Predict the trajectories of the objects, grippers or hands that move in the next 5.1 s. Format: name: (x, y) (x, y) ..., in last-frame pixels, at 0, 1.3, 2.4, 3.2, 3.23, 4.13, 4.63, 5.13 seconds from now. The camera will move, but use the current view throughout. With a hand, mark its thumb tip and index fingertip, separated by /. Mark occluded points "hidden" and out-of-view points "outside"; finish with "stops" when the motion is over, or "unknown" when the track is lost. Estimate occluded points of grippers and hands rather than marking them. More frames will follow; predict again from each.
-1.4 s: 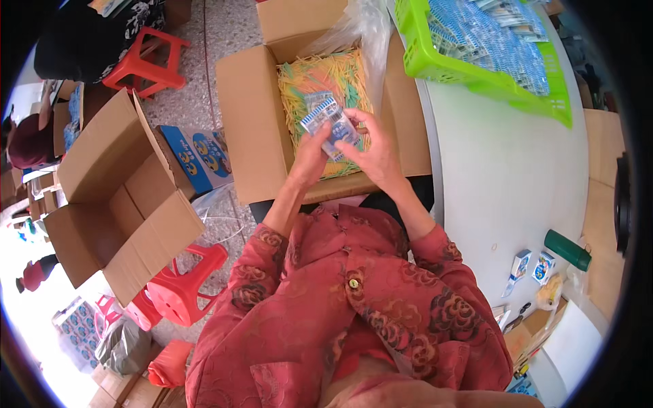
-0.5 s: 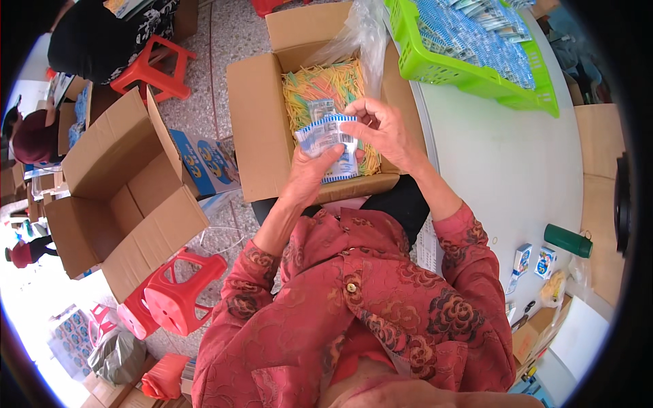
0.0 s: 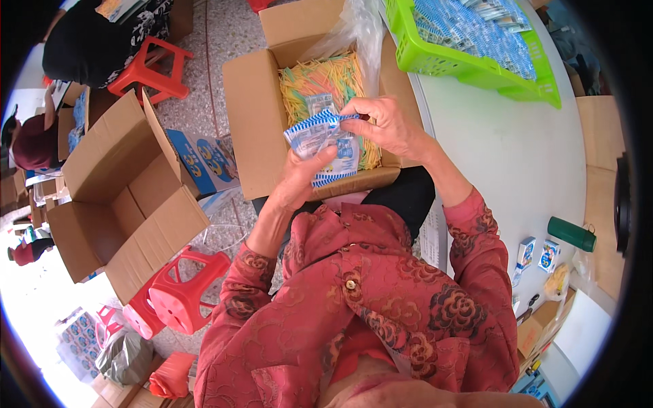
stack of blue-striped clear pouches: (322, 146) (283, 123) (283, 146) (256, 158) (256, 158) (247, 155) stops
left hand: (333, 150)/(334, 130) (307, 128)/(300, 119) (302, 147)/(296, 138) (272, 158)/(262, 150) (270, 158)/(260, 150) (263, 154)/(249, 148) stops
right hand: (343, 126)/(345, 122) (318, 127)/(319, 122) (314, 151)/(313, 145) (340, 158)/(345, 160) (338, 159)/(343, 161) (302, 153)/(309, 149) (301, 158)/(308, 157) (300, 160)/(305, 158)

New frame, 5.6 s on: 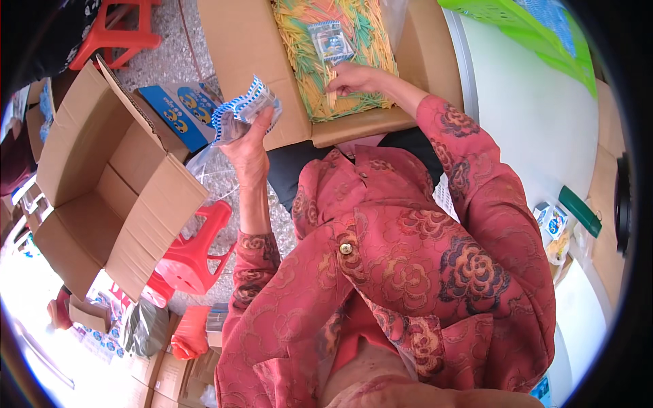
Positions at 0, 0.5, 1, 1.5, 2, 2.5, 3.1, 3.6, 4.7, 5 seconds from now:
stack of blue-striped clear pouches: (245, 112) (284, 112) (312, 102) (318, 117) (321, 109) (320, 100) (315, 99) (311, 99) (316, 88) (327, 84)
blue-striped clear pouch: hidden hidden hidden hidden hidden (353, 90) (350, 87) (349, 88) (420, 75) (481, 53)
bunch of yellow candy sticks: (332, 88) (336, 99) (405, 68) (396, 84) (393, 94) (358, 85) (348, 81) (350, 83) (418, 81) (477, 57)
left hand: (268, 110)/(245, 100) (304, 109)/(296, 102) (327, 106)/(318, 99) (329, 117)/(320, 112) (345, 116)/(338, 107) (351, 106)/(345, 91) (342, 103)/(335, 87) (339, 105)/(332, 89) (343, 97)/(326, 71) (346, 90)/(330, 66)
right hand: (325, 92)/(328, 91) (336, 109)/(338, 105) (394, 74)/(387, 64) (381, 93)/(375, 84) (376, 111)/(378, 92) (374, 87)/(361, 77) (414, 63)/(406, 54) (405, 82)/(404, 75) (444, 67)/(438, 53) (492, 60)/(490, 53)

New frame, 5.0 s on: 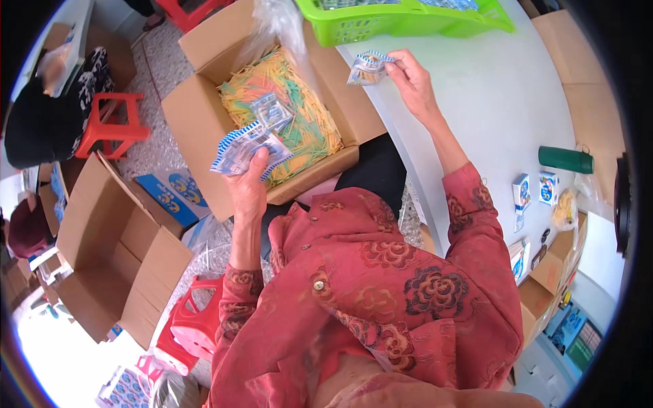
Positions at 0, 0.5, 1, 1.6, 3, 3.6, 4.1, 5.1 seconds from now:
stack of blue-striped clear pouches: (248, 151) (260, 144) (270, 134) (274, 139) (220, 167) (206, 180) stops
blue-striped clear pouch: (368, 68) (403, 44) stops
bunch of yellow candy sticks: (367, 73) (402, 49) stops
left hand: (261, 151)/(248, 137) (275, 145)/(263, 130) (287, 139)/(276, 123) (293, 146)/(283, 128) (246, 162)/(231, 153) (219, 176)/(208, 169) (223, 180)/(213, 174) (224, 179)/(209, 172)
right hand: (387, 67)/(384, 62) (419, 40)/(416, 34) (418, 41)/(425, 33) (293, 129)/(304, 118) (239, 163)/(234, 154) (270, 149)/(270, 147) (274, 149)/(276, 147) (273, 160)/(277, 160)

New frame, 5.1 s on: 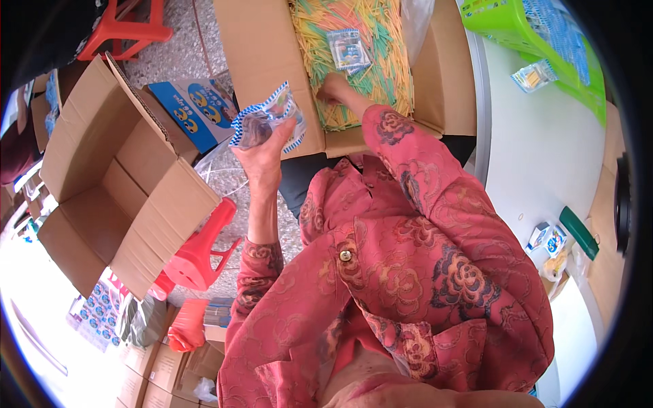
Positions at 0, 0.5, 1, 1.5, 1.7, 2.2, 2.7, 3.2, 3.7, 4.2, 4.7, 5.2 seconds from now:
stack of blue-striped clear pouches: (267, 120) (267, 121) (278, 125) (314, 126) (330, 117) (343, 118) (350, 108) (350, 105) (352, 106) (351, 108) (348, 100) (378, 99)
blue-striped clear pouch: hidden hidden hidden hidden hidden hidden hidden (377, 93) (383, 93) (390, 98) (462, 84) (519, 78)
bunch of yellow candy sticks: hidden hidden (349, 108) (386, 65) (428, 73) (409, 88) (396, 101) (390, 91) (398, 97) (391, 95) (460, 99) (516, 83)
left hand: (291, 120)/(271, 105) (292, 121)/(271, 105) (303, 128)/(282, 111) (333, 131)/(324, 118) (349, 125)/(342, 113) (365, 126)/(358, 114) (378, 119)/(372, 104) (381, 115)/(373, 99) (380, 117)/(373, 102) (384, 120)/(377, 98) (377, 110)/(363, 86) (400, 107)/(391, 86)
right hand: (322, 97)/(327, 99) (320, 103)/(325, 100) (343, 112)/(344, 109) (368, 82)/(367, 80) (409, 90)/(402, 83) (389, 117)/(390, 105) (400, 119)/(402, 99) (424, 97)/(408, 79) (432, 108)/(414, 92) (426, 110)/(415, 88) (501, 91)/(498, 80) (539, 87)/(539, 82)

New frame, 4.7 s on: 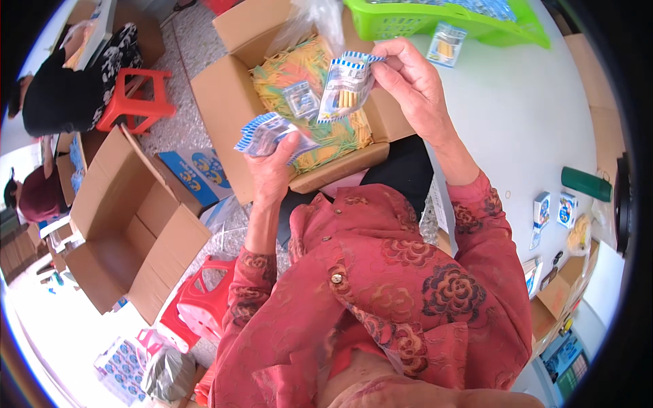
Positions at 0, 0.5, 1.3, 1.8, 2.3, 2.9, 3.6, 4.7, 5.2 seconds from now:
stack of blue-striped clear pouches: (271, 136) (294, 128) (313, 125) (291, 144) (271, 142) (231, 143) (217, 159) (227, 175) (228, 175)
blue-striped clear pouch: (347, 87) (447, 59) (443, 49) stops
bunch of yellow candy sticks: (347, 98) (441, 64) (442, 53) stops
left hand: (294, 136)/(282, 122) (313, 128)/(304, 115) (334, 134)/(327, 119) (312, 150)/(306, 130) (297, 143)/(287, 130) (261, 146)/(248, 127) (249, 151)/(235, 139) (244, 172)/(225, 162) (244, 174)/(226, 164)
right hand: (370, 71)/(364, 65) (461, 54)/(459, 49) (331, 125)/(343, 112) (320, 128)/(316, 118) (316, 144)/(302, 126) (257, 140)/(245, 128) (234, 153)/(229, 146) (304, 165)/(305, 158) (297, 156)/(305, 151)

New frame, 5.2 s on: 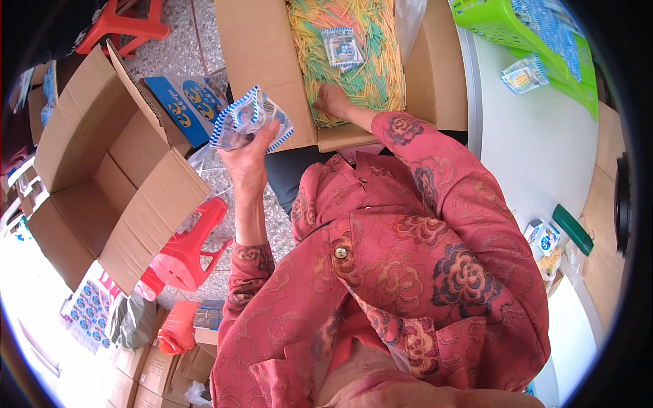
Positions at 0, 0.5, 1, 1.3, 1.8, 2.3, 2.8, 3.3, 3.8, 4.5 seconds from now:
stack of blue-striped clear pouches: (251, 120) (251, 121) (253, 120) (253, 120) (255, 118) (255, 120) (257, 121) (287, 124) (318, 126) (358, 110)
bunch of yellow candy sticks: hidden hidden hidden hidden hidden hidden hidden (354, 100) (360, 96) (430, 102)
left hand: (274, 123)/(249, 104) (275, 124)/(251, 105) (277, 121)/(251, 104) (276, 121)/(252, 103) (278, 120)/(253, 102) (277, 122)/(252, 104) (279, 125)/(254, 106) (313, 133)/(296, 109) (343, 140)/(331, 112) (378, 123)/(374, 105)
right hand: (310, 103)/(319, 100) (309, 103)/(317, 98) (309, 103)/(315, 98) (307, 108)/(312, 107) (309, 110)/(309, 102) (308, 108)/(305, 92) (309, 104)/(312, 100) (353, 101)/(356, 99) (357, 101)/(361, 97) (411, 97)/(422, 88)

